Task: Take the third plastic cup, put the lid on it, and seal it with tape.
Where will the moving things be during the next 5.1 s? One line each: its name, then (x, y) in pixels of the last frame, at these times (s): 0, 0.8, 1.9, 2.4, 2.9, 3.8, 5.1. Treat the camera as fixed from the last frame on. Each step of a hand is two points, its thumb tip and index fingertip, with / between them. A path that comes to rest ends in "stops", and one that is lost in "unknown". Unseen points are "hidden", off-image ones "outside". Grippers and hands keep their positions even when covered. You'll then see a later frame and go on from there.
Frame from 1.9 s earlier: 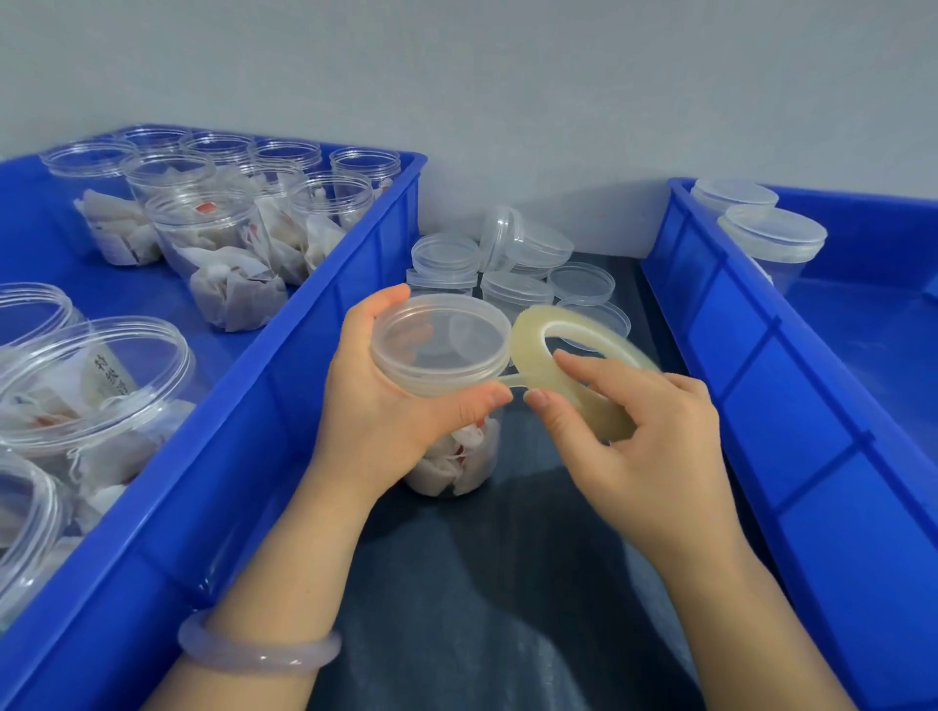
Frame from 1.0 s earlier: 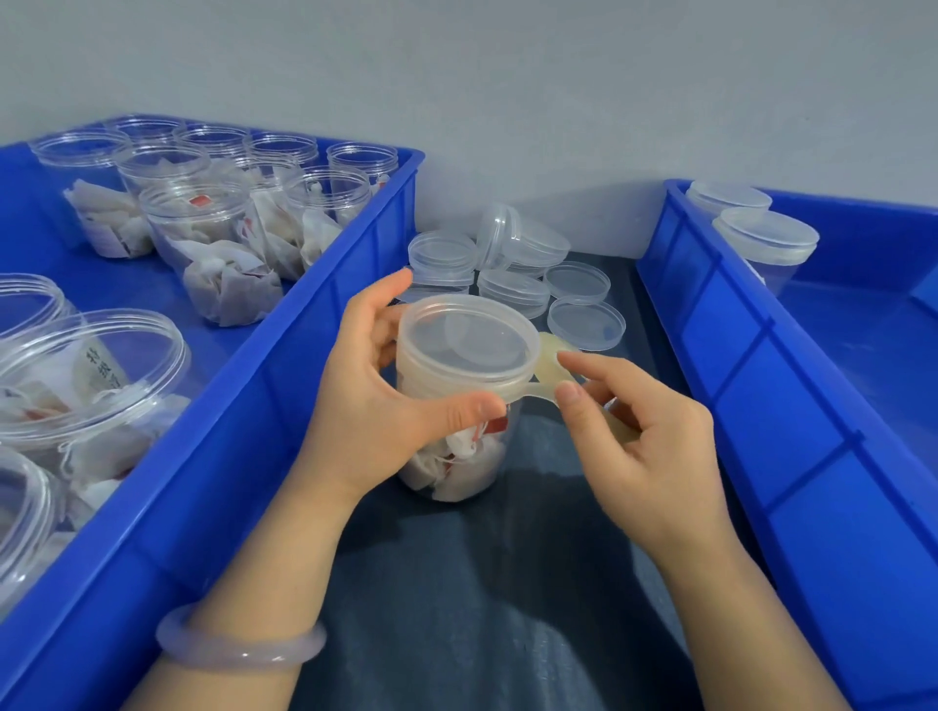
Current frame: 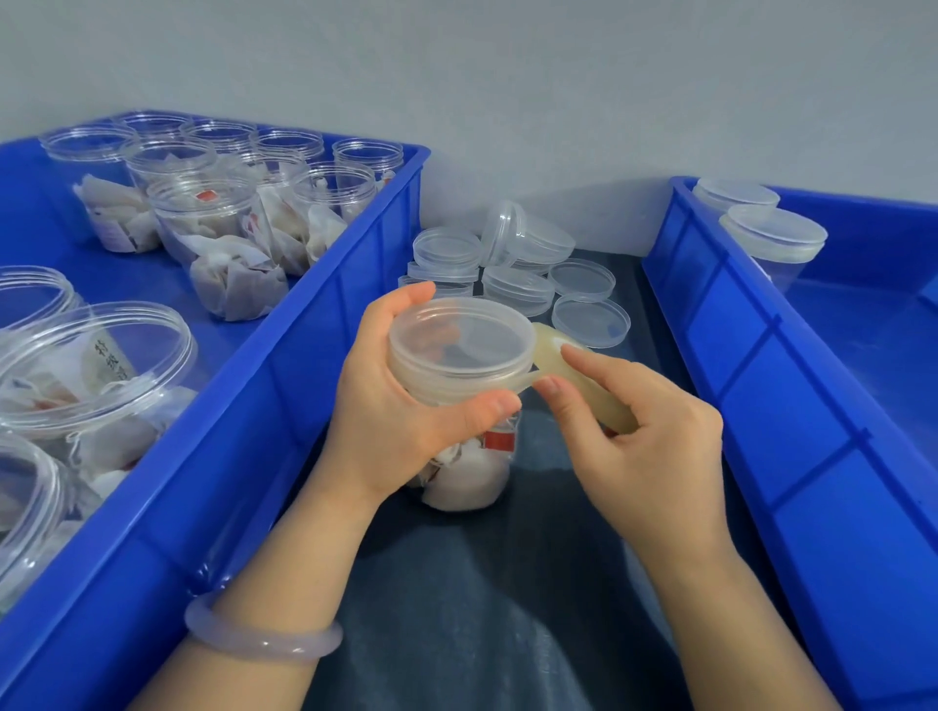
lidded clear plastic cup of tea bags: (462, 405) (461, 379) (467, 396) (451, 385) (462, 412) (450, 382) (472, 398)
roll of clear tape: (580, 381) (577, 382) (582, 388) (566, 384) (587, 375) (566, 386) (591, 401)
left hand: (510, 406)/(442, 290) (525, 382)/(409, 262) (506, 413)/(440, 276) (519, 394)/(405, 267) (502, 427)/(426, 279) (529, 405)/(425, 286) (511, 424)/(455, 295)
right hand: (543, 368)/(560, 343) (538, 389)/(550, 346) (539, 380)/(555, 350) (534, 398)/(536, 343) (538, 388)/(556, 347) (520, 406)/(526, 339) (543, 392)/(554, 371)

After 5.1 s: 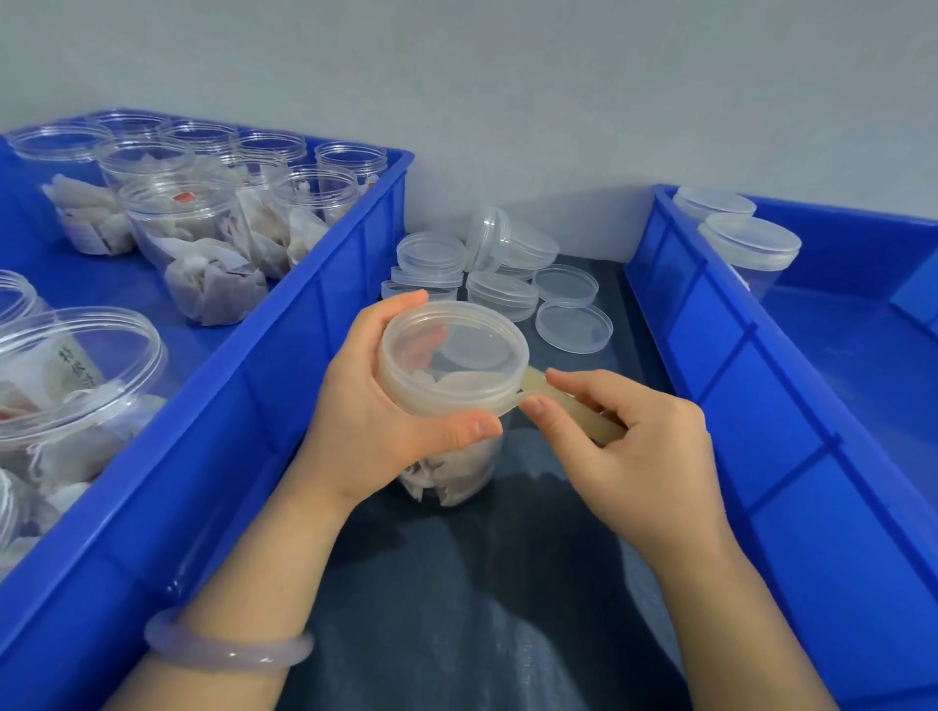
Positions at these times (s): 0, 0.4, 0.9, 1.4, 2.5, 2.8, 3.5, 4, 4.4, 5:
lidded clear plastic cup of tea bags: (451, 405) (445, 409) (455, 399) (451, 394) (454, 401) (442, 385) (447, 407) (433, 384) (433, 383) (454, 400)
roll of clear tape: (572, 408) (558, 401) (583, 384) (571, 382) (575, 387) (571, 392) (567, 392) (550, 393) (549, 392) (564, 397)
left hand: (490, 431)/(436, 301) (484, 435)/(430, 300) (512, 416)/(421, 287) (507, 421)/(417, 287) (518, 429)/(419, 287) (525, 414)/(406, 278) (492, 422)/(431, 290) (472, 395)/(394, 279) (481, 396)/(396, 282) (491, 419)/(430, 290)
right hand: (523, 398)/(535, 377) (507, 400)/(527, 353) (499, 397)/(543, 340) (528, 404)/(536, 341) (529, 410)/(542, 349) (511, 422)/(530, 352) (522, 410)/(537, 367) (508, 417)/(511, 361) (506, 407)/(517, 364) (511, 390)/(531, 356)

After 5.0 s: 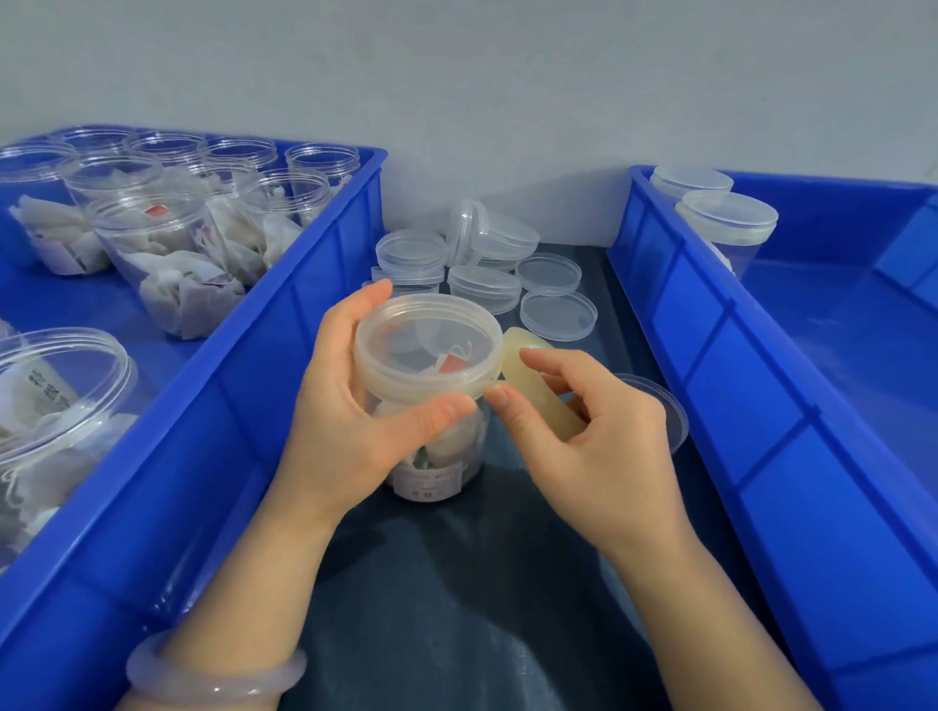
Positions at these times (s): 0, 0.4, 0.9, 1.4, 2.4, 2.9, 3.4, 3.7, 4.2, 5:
lidded clear plastic cup of tea bags: (432, 397) (397, 384) (401, 392) (393, 394) (399, 404) (410, 412) (397, 426) (394, 422) (397, 404) (421, 423)
roll of clear tape: (544, 387) (514, 385) (528, 380) (520, 375) (529, 389) (537, 380) (522, 393) (526, 408) (522, 434) (522, 434)
left hand: (469, 414)/(401, 288) (433, 388)/(338, 271) (432, 386)/(368, 279) (455, 396)/(358, 276) (455, 409)/(387, 300) (449, 406)/(400, 302) (412, 394)/(386, 299) (401, 375)/(374, 286) (430, 409)/(374, 309) (441, 411)/(395, 330)
right hand: (489, 383)/(510, 348) (479, 432)/(492, 344) (479, 400)/(503, 349) (510, 402)/(498, 350) (544, 414)/(525, 375) (512, 421)/(515, 334) (491, 407)/(509, 359) (472, 462)/(461, 393) (524, 419)/(535, 407) (526, 377)/(530, 364)

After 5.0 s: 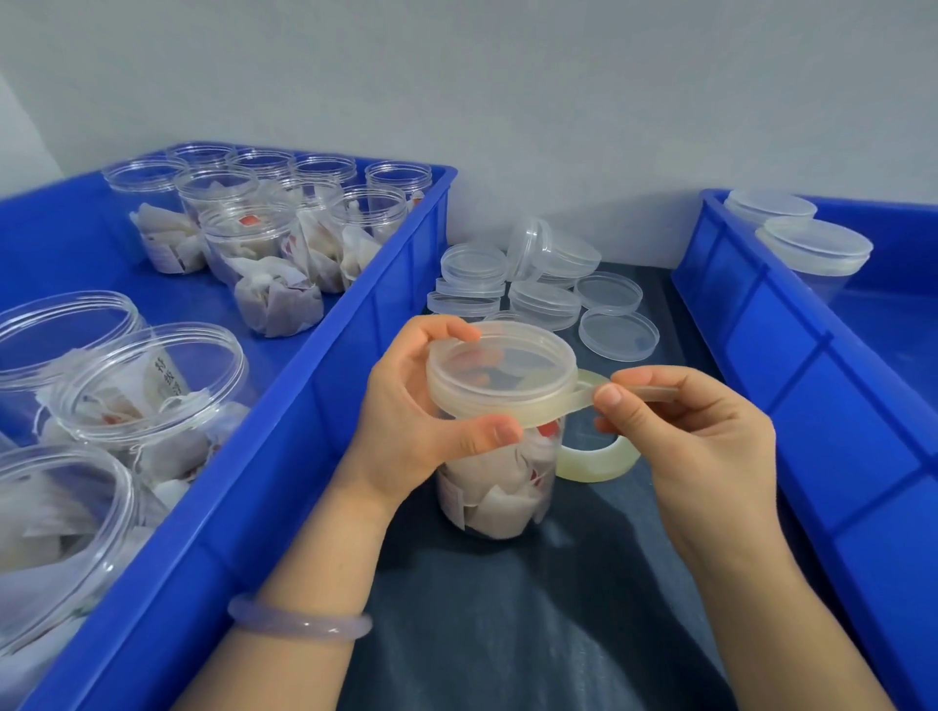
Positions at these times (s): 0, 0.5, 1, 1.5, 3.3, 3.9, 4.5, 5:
lidded clear plastic cup of tea bags: (498, 431) (511, 445) (519, 418) (512, 423) (581, 457) (582, 456) (575, 461) (545, 450)
left hand: (524, 421)/(474, 341) (524, 438)/(493, 324) (534, 378)/(486, 310) (568, 424)/(489, 313) (612, 435)/(558, 307) (543, 330)/(561, 329) (481, 341)/(566, 347) (449, 331)/(531, 336)
right hand: (605, 394)/(606, 382) (576, 415)/(596, 404) (563, 414)/(585, 414) (578, 427)/(579, 421) (730, 328)/(605, 335) (725, 352)/(624, 347) (693, 370)/(587, 371) (710, 358)/(586, 345)

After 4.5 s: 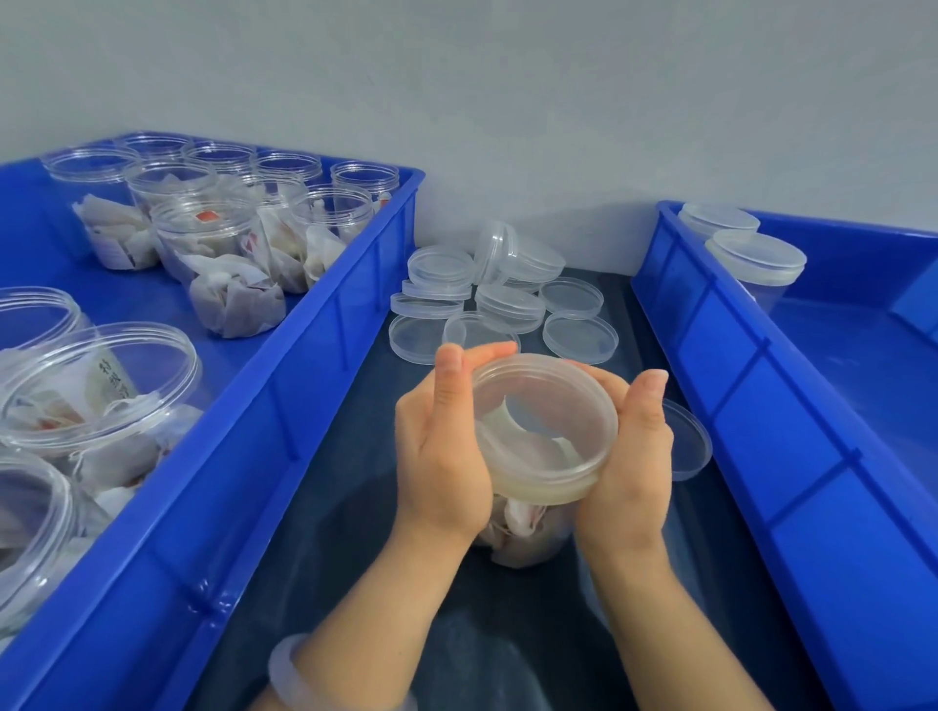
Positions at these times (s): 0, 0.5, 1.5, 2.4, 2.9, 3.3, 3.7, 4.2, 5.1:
lidded clear plastic cup of tea bags: (533, 460) (500, 451) (492, 458) (522, 462) (527, 468) (533, 467) (522, 467) (511, 468) outside
left hand: (442, 343)/(525, 350) (411, 333)/(492, 339) (412, 308)/(502, 346) (470, 340)/(507, 321) (463, 316)/(516, 329) (457, 327)/(531, 348) (459, 331)/(533, 354) (457, 323)/(520, 345) (858, 213)/(858, 212)
right hand: (642, 372)/(545, 374) (653, 361)/(544, 348) (611, 373)/(556, 361) (573, 357)/(535, 329) (570, 367)/(570, 308) (597, 352)/(527, 361) (590, 352)/(528, 388) (582, 354)/(527, 349) outside/(914, 188)

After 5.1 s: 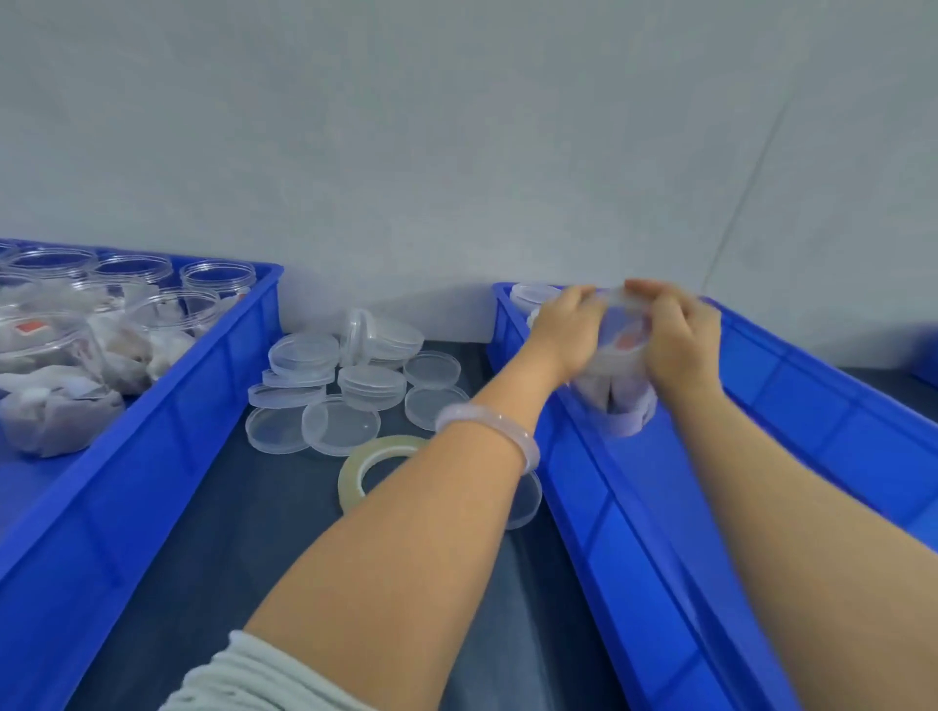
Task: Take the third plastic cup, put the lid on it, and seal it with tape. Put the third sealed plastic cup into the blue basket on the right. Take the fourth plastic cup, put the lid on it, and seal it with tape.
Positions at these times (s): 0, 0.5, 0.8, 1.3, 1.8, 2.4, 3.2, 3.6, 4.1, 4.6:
lidded clear plastic cup of tea bags: (617, 364) (589, 385) (574, 391) (551, 388) stops
clear plastic cup of tea bags: outside outside outside outside outside outside (311, 529) (330, 516) (323, 513) (336, 516)
clear round plastic lid: (516, 498) (516, 498) (516, 498) (516, 498) (516, 498) (508, 491) (498, 482) (380, 375) (322, 464) (337, 468)
left hand: (597, 301)/(604, 298) (569, 342)/(567, 360) (550, 350)/(562, 345) (440, 284)/(456, 284) outside (47, 151)/(66, 173) (278, 428)/(344, 434) (261, 422)/(357, 435) (266, 421)/(344, 433) (269, 436)/(356, 440)
right hand: (656, 302)/(625, 284) (616, 353)/(593, 339) (580, 344)/(575, 339) (457, 290)/(457, 280) outside (58, 133)/(57, 197) (442, 495)/(479, 441) (359, 389)/(447, 269) (298, 507)/(362, 457) (316, 499)/(345, 434)

